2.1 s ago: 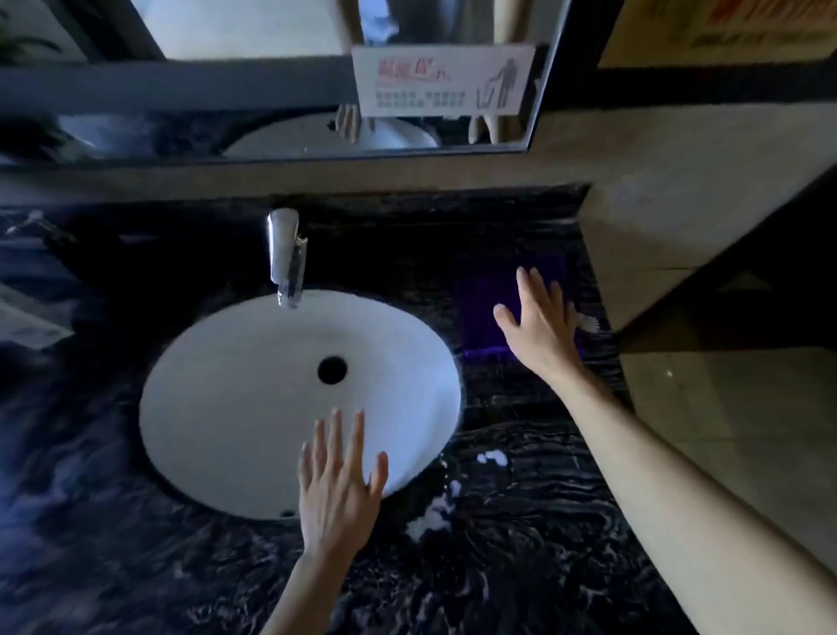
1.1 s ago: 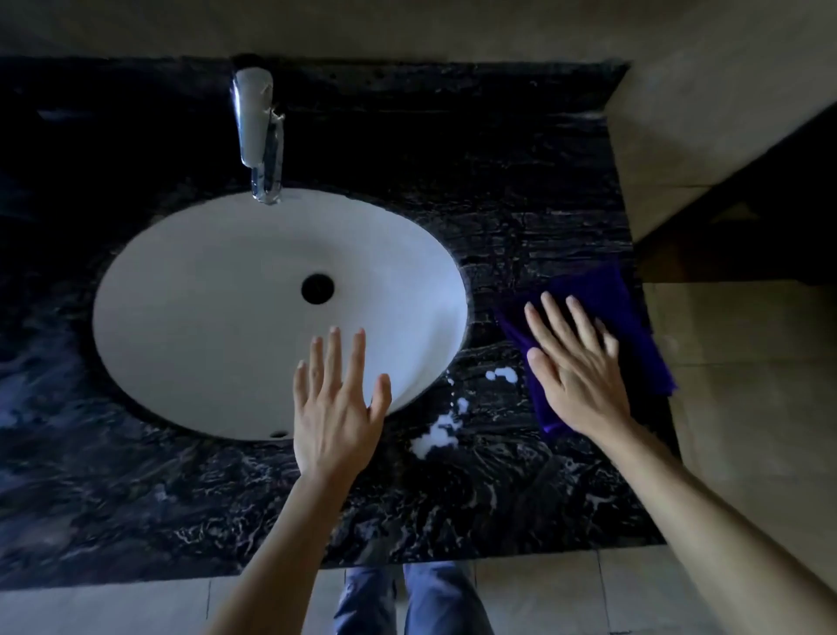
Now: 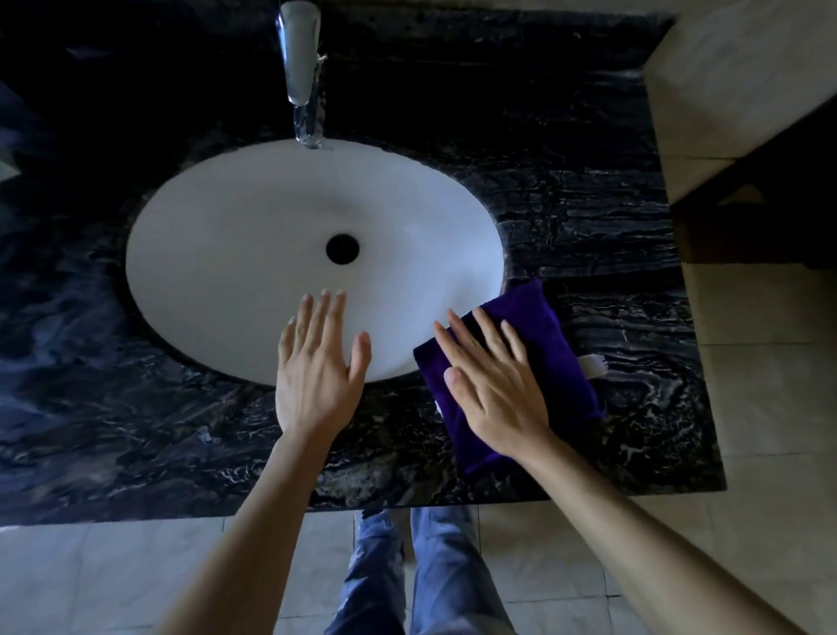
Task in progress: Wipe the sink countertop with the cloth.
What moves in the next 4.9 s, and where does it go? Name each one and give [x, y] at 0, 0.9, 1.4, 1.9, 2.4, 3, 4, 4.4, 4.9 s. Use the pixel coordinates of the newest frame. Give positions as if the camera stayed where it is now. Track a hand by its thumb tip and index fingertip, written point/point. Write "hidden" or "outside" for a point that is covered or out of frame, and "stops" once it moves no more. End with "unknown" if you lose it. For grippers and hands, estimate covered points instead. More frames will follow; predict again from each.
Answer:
purple cloth: [510, 376] [550, 347] [439, 442] [581, 357] [418, 450] [107, 361] [87, 263] [137, 432] [107, 217]
left hand: [359, 331]/[334, 292] [351, 360]/[332, 325] [350, 357]/[336, 326] [339, 355]/[328, 327] [168, 363]/[160, 327] outside outside outside [23, 253]/[19, 229]
right hand: [451, 366]/[440, 323] [489, 324]/[494, 289] [363, 435]/[364, 386] [519, 336]/[534, 292] [349, 438]/[370, 387] [5, 395]/outside [12, 269]/[10, 227] [32, 515]/outside [43, 244]/[34, 197]

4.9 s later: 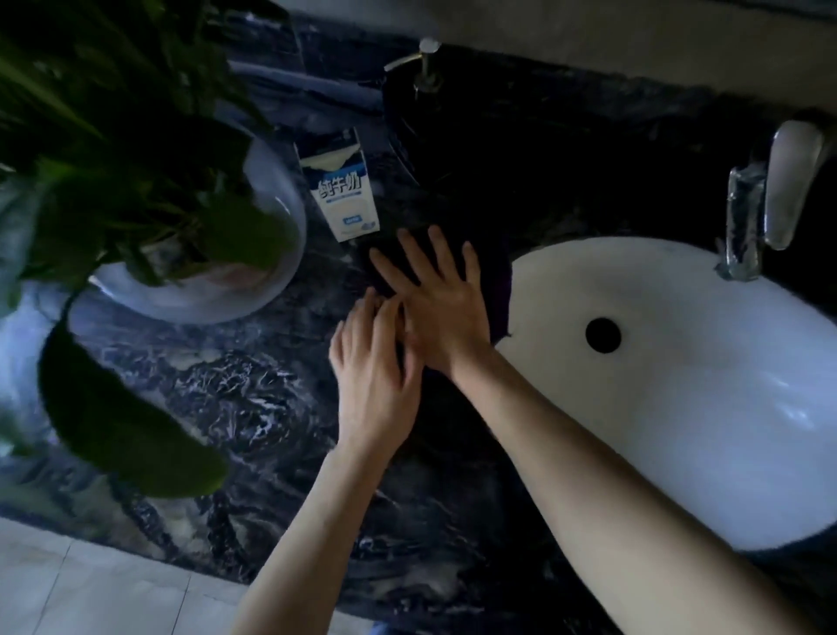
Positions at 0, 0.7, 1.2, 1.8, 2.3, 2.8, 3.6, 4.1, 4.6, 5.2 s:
purple cloth: [445, 288] [572, 226] [596, 219] [699, 259] [765, 243] outside outside outside outside outside
left hand: [406, 334]/[390, 299] [507, 231]/[485, 194] [506, 230]/[477, 190] [584, 228]/[567, 188] [657, 221]/[642, 183] [663, 222]/[636, 186] [652, 227]/[626, 192] outside/[784, 479] outside/[793, 485] outside/[804, 493]
right hand: [388, 308]/[385, 256] [512, 207]/[517, 171] [531, 200]/[539, 161] [675, 270]/[682, 226] [741, 206]/[745, 170] [821, 240]/outside outside outside outside [790, 633]/[791, 569]

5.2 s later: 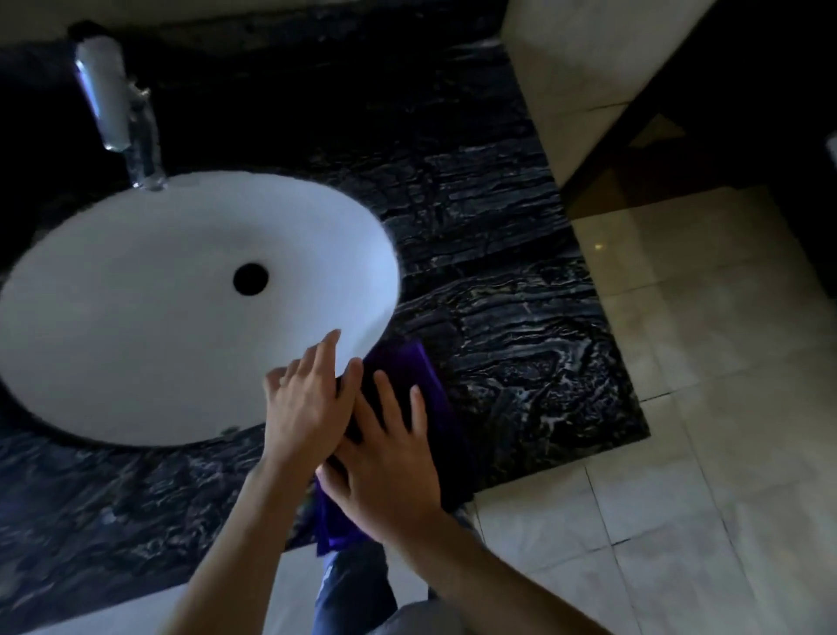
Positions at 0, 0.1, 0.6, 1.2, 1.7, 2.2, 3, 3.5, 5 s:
purple cloth: [390, 443] [446, 436] [565, 317] [470, 109] [458, 213] [511, 214] [539, 359] [416, 122] [555, 292]
left hand: [354, 358]/[337, 334] [388, 347]/[364, 317] [443, 269]/[400, 240] [440, 263]/[396, 239] [438, 260]/[389, 235] [442, 280]/[401, 247] [423, 292]/[393, 251] [420, 300]/[394, 273] [426, 302]/[393, 269]
right hand: [324, 451]/[328, 400] [380, 441]/[378, 399] [512, 300]/[515, 256] [409, 99]/[410, 64] [402, 233]/[390, 193] [463, 227]/[450, 189] [479, 411]/[454, 367] [357, 139]/[336, 104] [515, 290]/[519, 250]

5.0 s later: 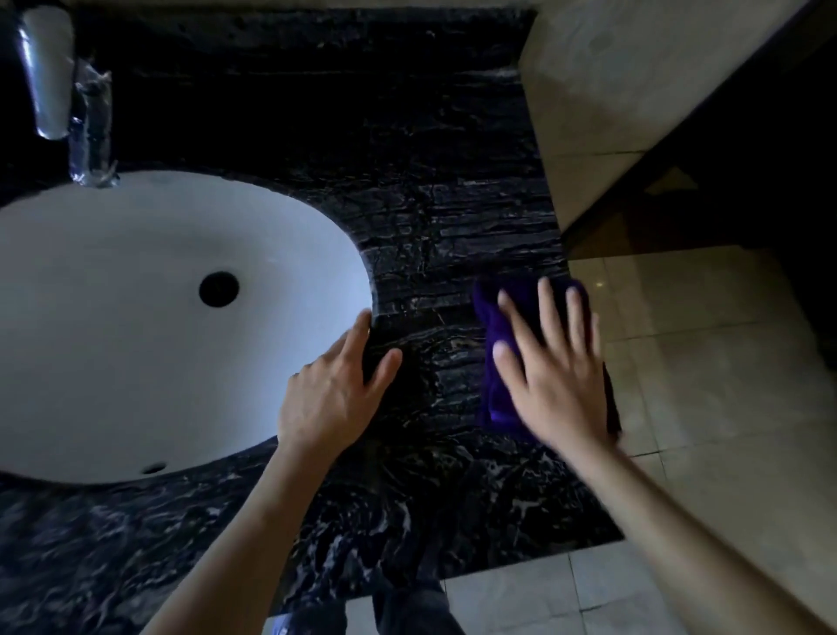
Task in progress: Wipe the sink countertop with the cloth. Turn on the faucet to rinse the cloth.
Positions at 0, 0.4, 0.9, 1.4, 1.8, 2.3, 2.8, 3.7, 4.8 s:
purple cloth: [545, 356] [536, 412] [388, 492] [3, 568] [215, 538] [426, 332] [429, 290] [423, 295] [440, 297]
chrome faucet handle: [47, 71] [47, 71] [47, 71] [47, 71] [47, 71] [47, 71] [47, 71] [33, 63] [14, 41]
left hand: [398, 351]/[367, 306] [397, 347]/[366, 307] [211, 457]/[210, 421] outside [112, 471]/[123, 430] [239, 427]/[217, 383] [198, 385]/[191, 352] [36, 105]/[54, 129] outside/[41, 149]
right hand: [501, 348]/[511, 302] [469, 407]/[468, 351] [315, 487]/[323, 421] outside [151, 558]/[149, 495] [381, 322]/[387, 271] [379, 280]/[388, 227] [373, 275]/[392, 230] [363, 312]/[422, 264]

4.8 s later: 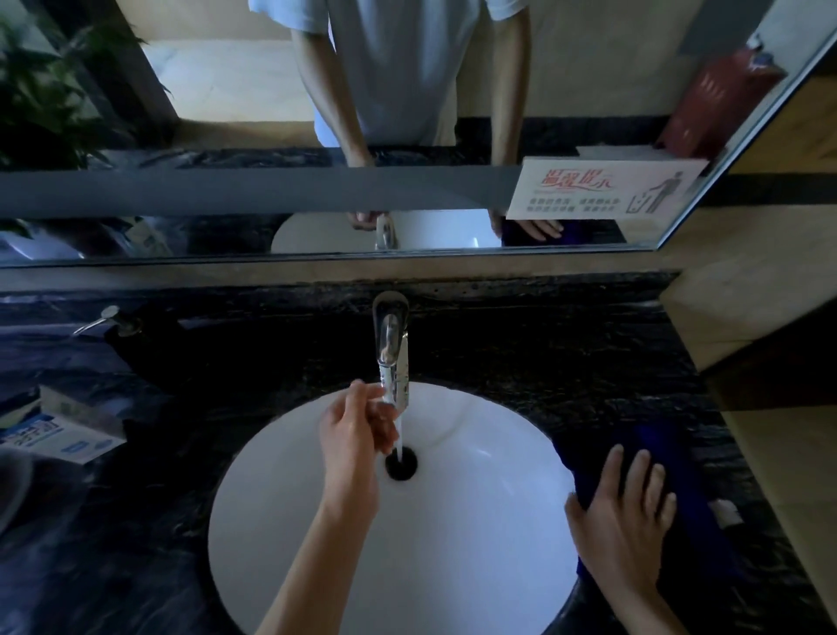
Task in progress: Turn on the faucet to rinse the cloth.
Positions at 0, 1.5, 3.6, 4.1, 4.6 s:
purple cloth: [647, 508] [400, 445] hidden [386, 448] [414, 446]
left hand: [363, 388]/[388, 397] [358, 427]/[365, 408] unknown
right hand: [567, 512]/[619, 470] [454, 436]/[425, 419] unknown

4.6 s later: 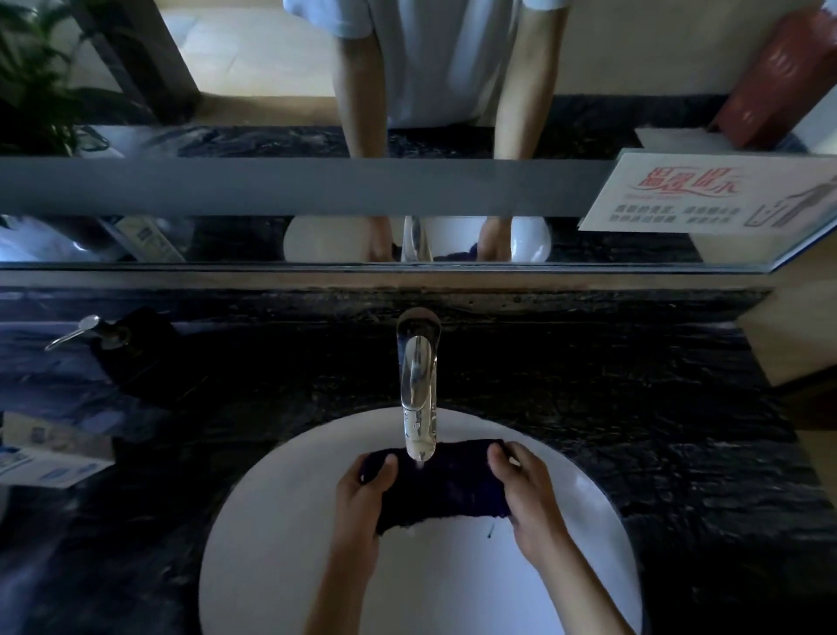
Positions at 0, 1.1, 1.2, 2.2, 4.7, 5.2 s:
purple cloth: [438, 484] [417, 472] [424, 516] [403, 489] hidden hidden
right hand: [490, 447]/[480, 457] [396, 450]/[405, 452] [400, 441]/[406, 460] [441, 419]/[431, 457] unknown

